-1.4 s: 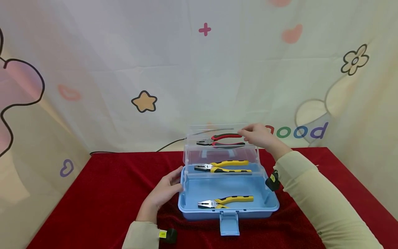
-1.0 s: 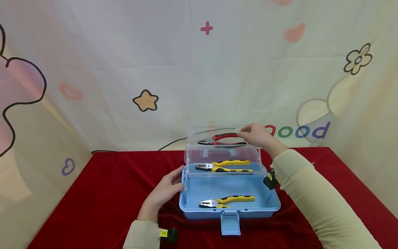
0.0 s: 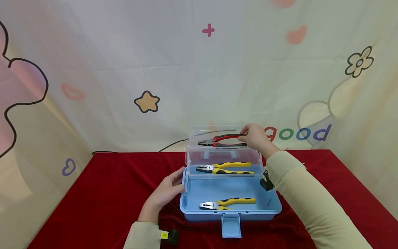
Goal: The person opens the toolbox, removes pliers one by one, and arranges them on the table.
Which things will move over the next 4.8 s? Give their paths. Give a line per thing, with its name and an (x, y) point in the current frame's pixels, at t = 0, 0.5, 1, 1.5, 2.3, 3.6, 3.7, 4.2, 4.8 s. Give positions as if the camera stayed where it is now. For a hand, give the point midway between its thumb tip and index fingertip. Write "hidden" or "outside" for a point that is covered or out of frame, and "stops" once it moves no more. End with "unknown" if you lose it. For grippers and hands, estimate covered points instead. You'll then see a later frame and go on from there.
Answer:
red and black pliers: (220, 142) (219, 141) (220, 140) (219, 141) (219, 141) (227, 137) (228, 137) (232, 136) (238, 137)
right hand: (239, 136) (239, 135) (240, 135) (233, 140) (230, 143) (238, 138) (239, 138) (244, 138) (250, 140)

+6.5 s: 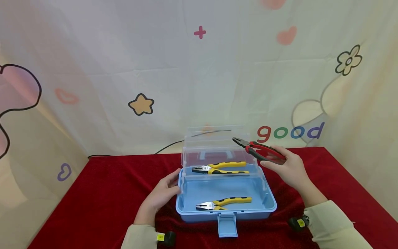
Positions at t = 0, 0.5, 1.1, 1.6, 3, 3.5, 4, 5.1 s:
red and black pliers: (254, 147) (260, 149) (268, 153) (275, 153) (286, 159) (289, 163) (290, 168) (291, 175)
right hand: (264, 151) (270, 153) (276, 158) (284, 160) (293, 164) (294, 167) (295, 171) (295, 177)

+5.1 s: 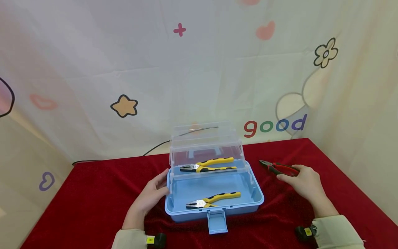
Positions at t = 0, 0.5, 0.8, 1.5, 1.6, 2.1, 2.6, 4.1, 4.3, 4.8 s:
red and black pliers: (277, 167) (276, 168) (275, 169) (274, 173) (274, 173) (274, 174) (273, 176) (273, 178) stops
right hand: (281, 169) (280, 171) (279, 174) (278, 182) (278, 182) (278, 184) (278, 186) (276, 190) (277, 189) (277, 186)

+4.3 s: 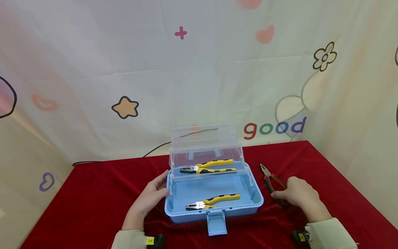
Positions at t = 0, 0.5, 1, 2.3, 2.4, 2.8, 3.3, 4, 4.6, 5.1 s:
right hand: (277, 191) (276, 187) (275, 182) (266, 168) (266, 168) (262, 164) (258, 161) (251, 157) (246, 156) (243, 157)

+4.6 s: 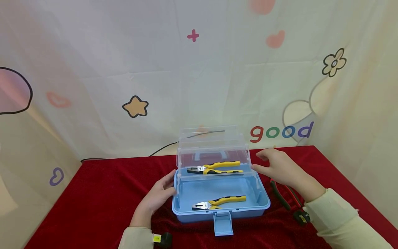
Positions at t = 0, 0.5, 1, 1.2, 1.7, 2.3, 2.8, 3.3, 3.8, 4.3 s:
right hand: (253, 159) (250, 159) (245, 159) (244, 159) (240, 160) (237, 161) (234, 163) (232, 164) (230, 166) (228, 164)

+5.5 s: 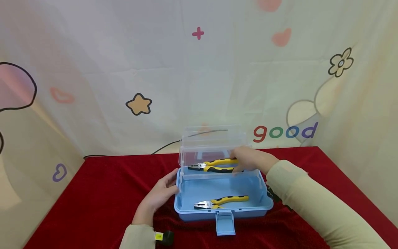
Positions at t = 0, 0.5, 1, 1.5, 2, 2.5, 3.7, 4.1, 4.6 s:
yellow and black pliers: (213, 166) (213, 165) (213, 167) (213, 166) (213, 166) (214, 166) (223, 166) (225, 165) (229, 163)
right hand: (231, 165) (230, 163) (231, 169) (231, 168) (230, 166) (230, 166) (238, 167) (240, 166) (245, 164)

